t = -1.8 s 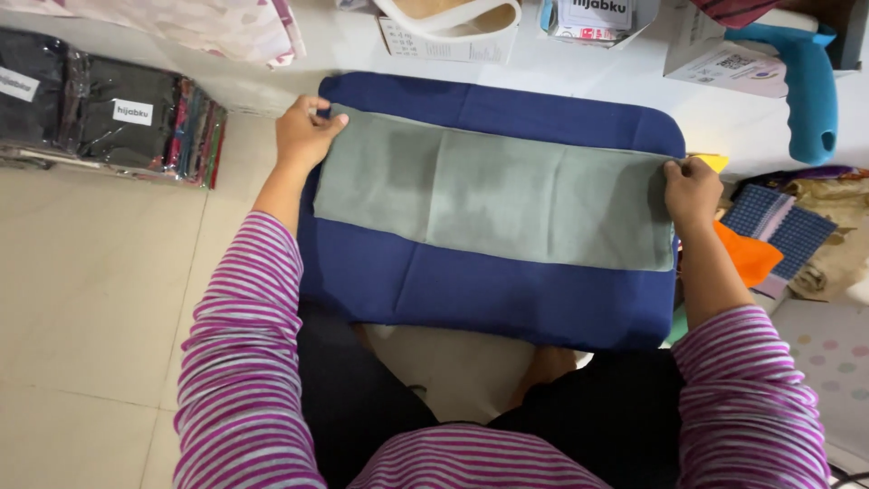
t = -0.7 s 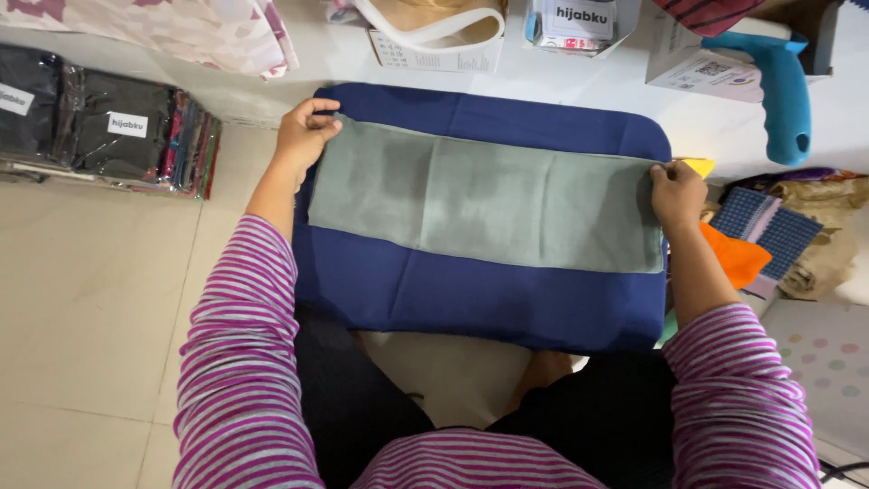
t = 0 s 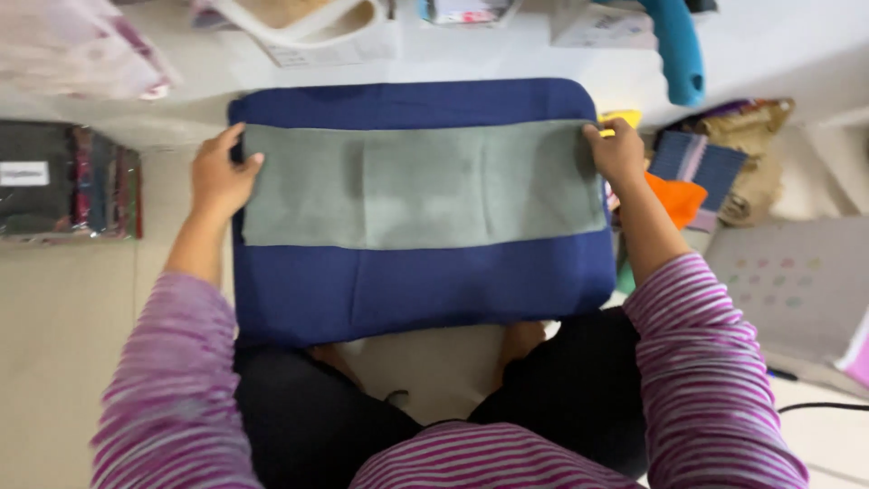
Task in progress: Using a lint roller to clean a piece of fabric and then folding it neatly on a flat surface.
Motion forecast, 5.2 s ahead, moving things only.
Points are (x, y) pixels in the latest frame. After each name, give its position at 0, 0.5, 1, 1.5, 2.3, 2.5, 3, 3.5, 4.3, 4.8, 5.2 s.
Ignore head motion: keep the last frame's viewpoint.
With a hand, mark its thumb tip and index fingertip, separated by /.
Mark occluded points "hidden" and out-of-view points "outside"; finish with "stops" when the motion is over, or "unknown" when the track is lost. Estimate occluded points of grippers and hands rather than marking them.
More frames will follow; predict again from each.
left hand: (259, 157)/(242, 127) (262, 247)/(243, 232) (260, 259)/(248, 252) (378, 217)/(380, 194) (331, 203)/(311, 167) (368, 186)/(365, 155) (307, 158)/(263, 127) (99, 181)/(96, 176) (342, 253)/(322, 211) (441, 282)/(448, 260) outside
right hand: (588, 130)/(600, 127) (589, 222)/(603, 205) (593, 223)/(604, 202) (456, 234)/(450, 187) (478, 200)/(483, 158) (461, 190)/(459, 152) (550, 148)/(584, 114) outside/(349, 485) (510, 211)/(527, 173) (700, 98)/(693, 95) (790, 131)/(749, 128)

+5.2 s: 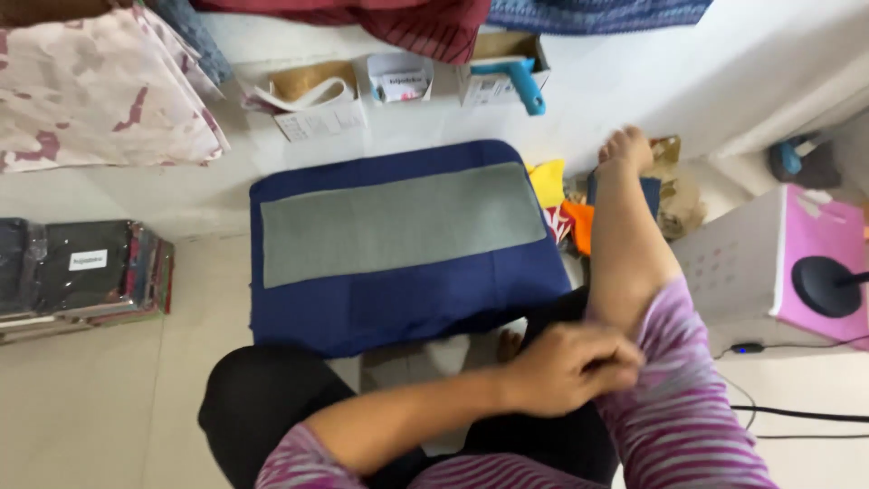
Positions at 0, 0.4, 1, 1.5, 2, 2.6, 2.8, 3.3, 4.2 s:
blue-handled lint roller: (519, 80) (519, 80) (553, 125) (373, 204) (378, 244) (381, 240) (339, 253) (428, 222) (349, 219)
left hand: (636, 373)/(641, 373) (536, 355)/(550, 344) (286, 268)/(266, 246) (286, 250)/(270, 251) (274, 264)/(268, 263) (276, 270)/(271, 283) (274, 278)/(268, 285) (272, 277)/(263, 286) (306, 235)/(297, 213)
right hand: (656, 131)/(631, 136) (527, 67)/(541, 52) (595, 141)/(587, 110) (410, 210)/(393, 194) (408, 237)/(388, 233) (409, 238)/(392, 228) (363, 251)/(351, 245) (454, 221)/(440, 215) (373, 209)/(359, 206)

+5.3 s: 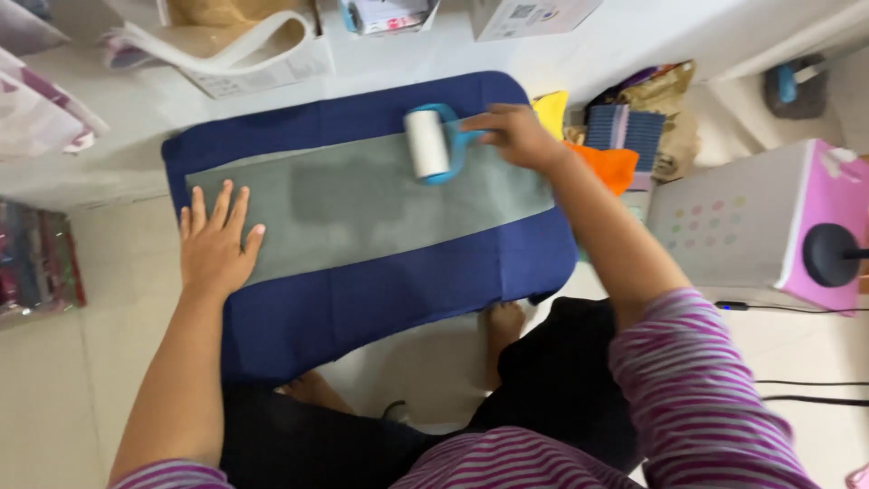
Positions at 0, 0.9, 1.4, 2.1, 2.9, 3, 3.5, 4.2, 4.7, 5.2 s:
gray-green fabric: (373, 201) (373, 201) (373, 201) (382, 200) (400, 205) (430, 202) (476, 167) (497, 171) (490, 166) (490, 168)
blue-handled lint roller: (445, 140) (597, 191) outside (590, 10) stops
left hand: (259, 229)/(244, 189) (257, 224)/(241, 188) (261, 222)/(238, 183) (238, 229)/(217, 237) (247, 213)/(207, 167) (283, 203)/(239, 149) (558, 173)/(548, 116) (450, 228)/(431, 190) (448, 229)/(428, 188) (444, 222)/(432, 186)
right hand: (475, 137)/(461, 127) (630, 191)/(618, 183) (645, 4)/outside (613, 96)/(605, 72) (533, 179)/(522, 163) (495, 191)/(489, 171) (567, 117)/(536, 135) (538, 165)/(534, 111) (548, 166)/(552, 111) (555, 202)/(571, 132)

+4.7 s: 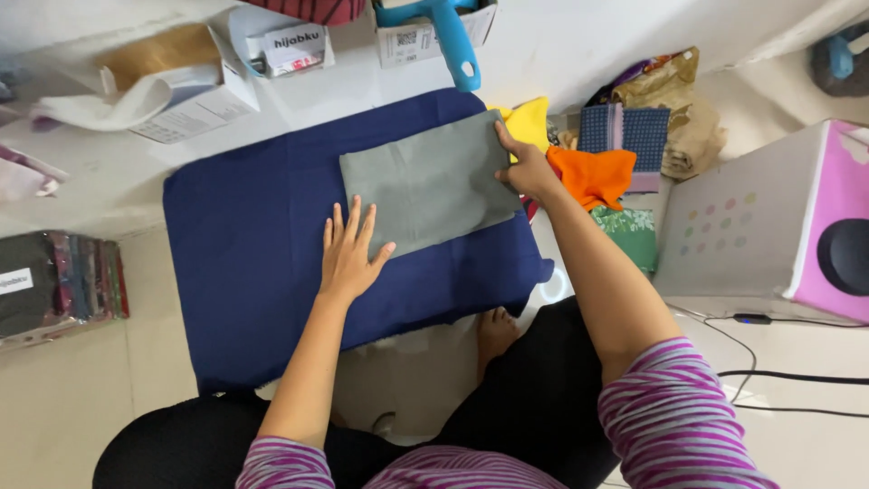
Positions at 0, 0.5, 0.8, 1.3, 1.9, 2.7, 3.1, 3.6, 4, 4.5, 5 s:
gray-green fabric: (429, 183) (432, 185) (432, 184) (428, 188) (430, 190) (385, 210) (308, 251) (280, 184) (325, 229) (341, 246) (348, 244)
left hand: (392, 246)/(373, 208) (387, 239)/(376, 206) (392, 239)/(374, 203) (408, 214)/(390, 181) (375, 254)/(355, 254) (300, 254)/(290, 244) (148, 287)/(134, 275) (167, 197)/(160, 187) (301, 309)/(303, 310) (339, 351)/(326, 327) (338, 276)/(318, 236)
right hand: (497, 178)/(496, 124) (506, 214)/(521, 142) (520, 191)/(517, 139) (437, 198)/(439, 159) (354, 161)/(345, 141) (355, 143)/(338, 125) (380, 168)/(370, 130) (345, 112)/(338, 113) (403, 271)/(405, 276) (408, 307)/(402, 295) (355, 277)/(353, 217)

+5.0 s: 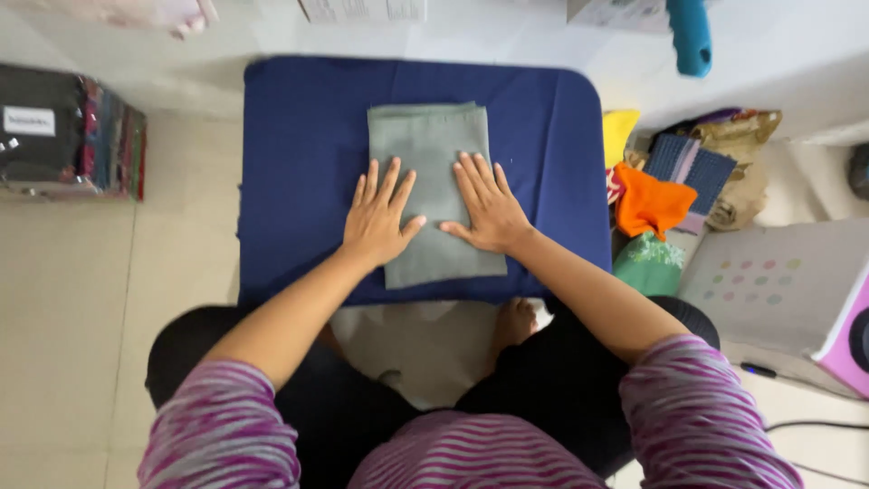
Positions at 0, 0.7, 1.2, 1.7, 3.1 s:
gray-green fabric: (434, 193) (435, 194) (438, 195) (437, 195) (431, 146)
left hand: (422, 221)/(412, 175) (418, 193)/(411, 149) (385, 223)/(387, 216) (375, 229)/(385, 211) (385, 165)/(377, 176)
right hand: (440, 227)/(455, 167) (453, 184)/(466, 122) (500, 217)/(485, 196) (503, 217)/(485, 188) (477, 142)/(498, 154)

